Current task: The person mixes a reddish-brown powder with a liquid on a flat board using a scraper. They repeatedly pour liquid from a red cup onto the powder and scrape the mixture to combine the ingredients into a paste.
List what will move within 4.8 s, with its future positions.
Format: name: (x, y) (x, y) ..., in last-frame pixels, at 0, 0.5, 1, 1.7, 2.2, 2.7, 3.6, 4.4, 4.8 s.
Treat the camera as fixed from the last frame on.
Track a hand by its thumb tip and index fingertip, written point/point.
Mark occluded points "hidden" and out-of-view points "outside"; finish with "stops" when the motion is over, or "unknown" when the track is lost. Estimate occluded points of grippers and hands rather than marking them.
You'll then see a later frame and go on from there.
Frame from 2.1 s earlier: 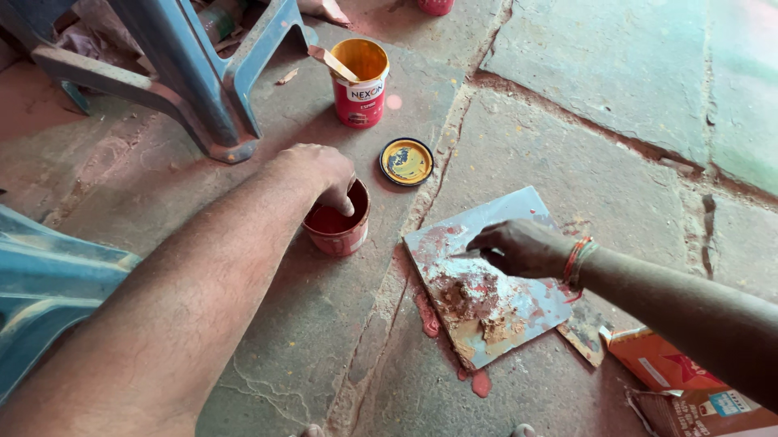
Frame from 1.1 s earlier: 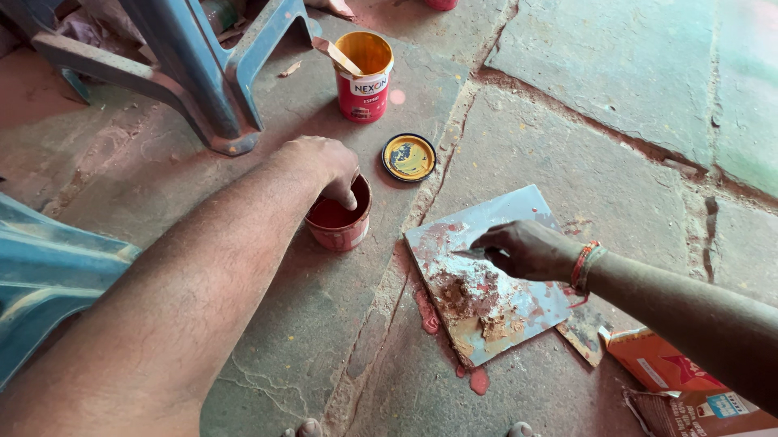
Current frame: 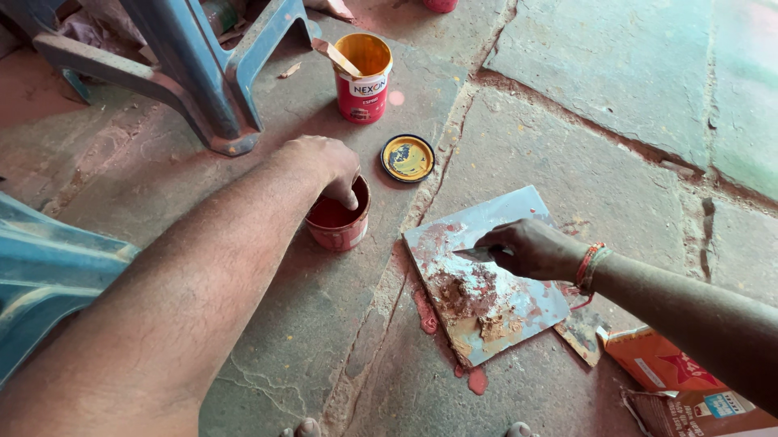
metal scraper blade: (475, 254) (484, 287) (481, 312) (482, 267) (513, 293) (508, 283) (473, 305) (469, 319) (480, 267)
right hand: (494, 255)/(477, 250) (500, 285)/(484, 279) (500, 316)/(481, 312) (499, 269)/(483, 259) (514, 286)/(511, 269) (508, 274)/(510, 261) (471, 310)/(482, 302) (479, 320)/(484, 316) (491, 267)/(484, 259)

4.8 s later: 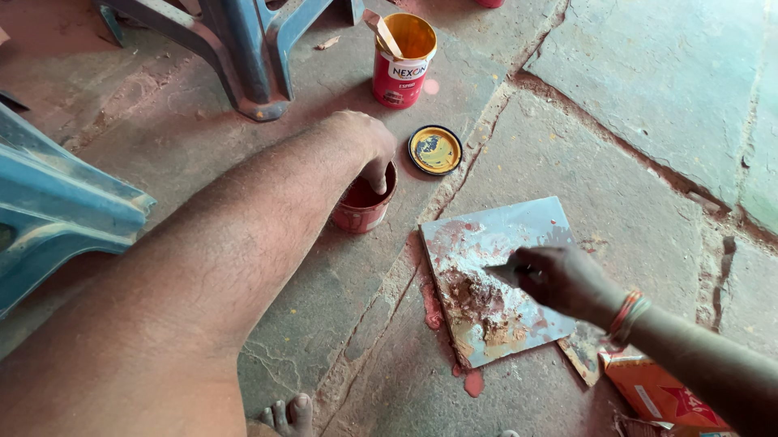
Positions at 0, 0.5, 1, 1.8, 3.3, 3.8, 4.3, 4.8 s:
metal scraper blade: (503, 273) (541, 253) (538, 333) (548, 325) (505, 306) (507, 305) (523, 296) (497, 285)
left hand: (376, 195)/(375, 164) (371, 194)/(370, 170) (337, 192)/(336, 175) (308, 138)/(298, 126) (252, 144)/(240, 122) (250, 144)/(237, 121) (241, 144)/(228, 123) (249, 149)/(236, 128)
right hand: (515, 275)/(508, 266) (567, 255)/(559, 241) (559, 367)/(532, 337) (554, 318)/(556, 329) (510, 299)/(501, 302) (514, 292)/(506, 295) (520, 304)/(516, 283) (510, 298)/(491, 278)

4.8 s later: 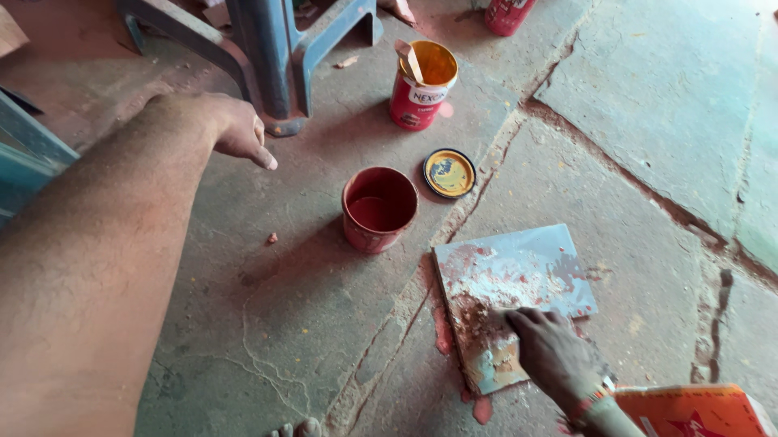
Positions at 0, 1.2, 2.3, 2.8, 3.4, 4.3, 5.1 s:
metal scraper blade: (511, 318) (508, 328) (495, 321) (495, 313) (515, 354) (494, 338) (481, 359)
left hand: (268, 171)/(255, 147) (290, 195)/(285, 153) (308, 206)/(307, 163) (307, 211)/(307, 173) (307, 202)/(305, 168) (311, 204)/(309, 171) (322, 211)/(322, 180)
right hand: (525, 332)/(505, 310) (523, 322)/(515, 322) (525, 337)/(496, 308) (513, 333)/(497, 305) (520, 336)/(521, 349) (527, 355)/(503, 328) (514, 372)/(498, 351)

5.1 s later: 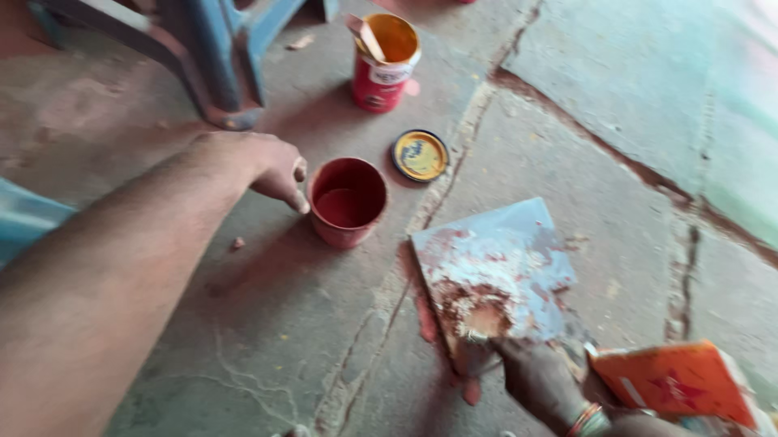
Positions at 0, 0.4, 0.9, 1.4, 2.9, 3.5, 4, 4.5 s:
metal scraper blade: (478, 351) (484, 351) (485, 332) (472, 329) (476, 347) (498, 350) (507, 333) (503, 338)
left hand: (300, 215)/(298, 181) (309, 216)/(310, 191) (295, 215)/(295, 183) (307, 217)/(307, 188) (303, 230)/(304, 196) stops
right hand: (511, 361)/(495, 341) (498, 332)/(504, 331) (498, 353)/(487, 319) (503, 355)/(462, 333) (516, 343)/(500, 313) (523, 362)/(498, 346) (519, 332)/(512, 326) (533, 354)/(509, 329)

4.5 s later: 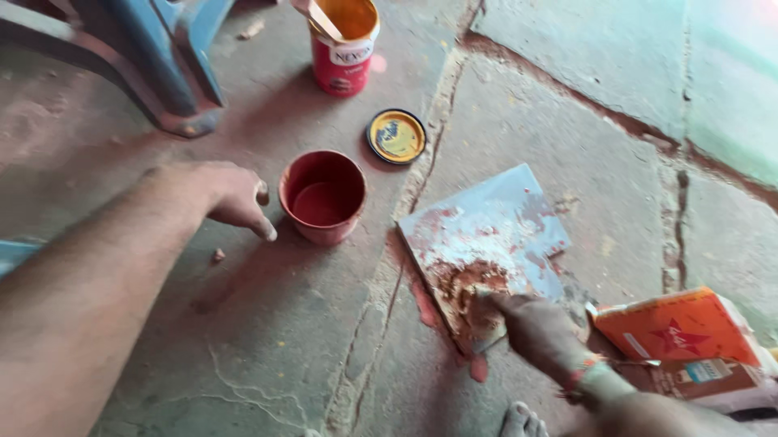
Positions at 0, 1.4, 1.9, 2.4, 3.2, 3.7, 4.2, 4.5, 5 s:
metal scraper blade: (485, 305) (485, 336) (468, 320) (475, 321) (528, 276) (513, 289) (490, 284) (524, 293) (485, 317)
left hand: (259, 241)/(251, 201) (260, 230)/(253, 193) (261, 234)/(255, 193) (260, 231)/(251, 191) (533, 164)/(508, 160) (431, 193)/(417, 181) (442, 203)/(430, 195) (450, 200)/(429, 194) (445, 197)/(423, 203)
right hand: (516, 316)/(490, 295) (500, 335)/(474, 313) (493, 324)/(457, 321) (519, 338)/(496, 325) (533, 283)/(530, 281) (506, 293)/(507, 288) (512, 305)/(501, 274) (535, 309)/(527, 298) (477, 315)/(469, 334)

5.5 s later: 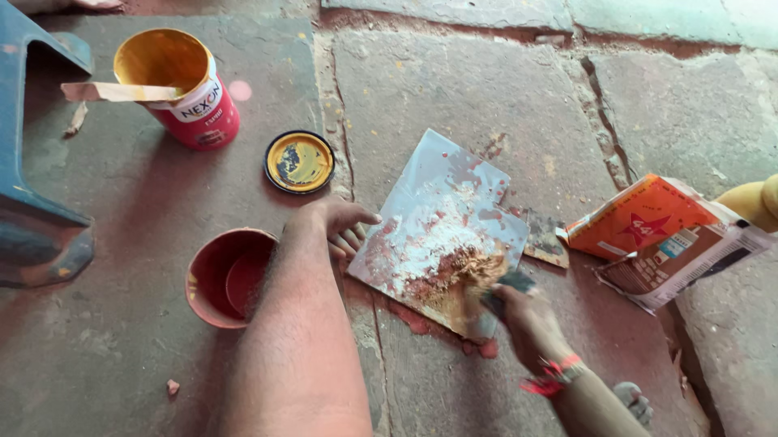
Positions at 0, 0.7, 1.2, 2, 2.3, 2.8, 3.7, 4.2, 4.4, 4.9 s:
metal scraper blade: (504, 290) (458, 325) (459, 305) (466, 304) (478, 285) (484, 321) (457, 309) (455, 306) (465, 283) (474, 289)
left hand: (374, 220)/(360, 242) (372, 240)/(354, 231) (379, 241)/(357, 235) (380, 248)/(357, 236) (387, 235)/(360, 230) (385, 229)/(360, 227) (381, 210)/(358, 207) stops
right hand: (496, 285)/(491, 283) (482, 330)/(461, 312) (478, 318)/(468, 306) (473, 312)/(469, 295) (504, 282)/(484, 261) (511, 320)/(502, 314) (477, 315)/(459, 295) (470, 331)/(447, 294) (498, 290)/(466, 273) (501, 298)/(474, 291)

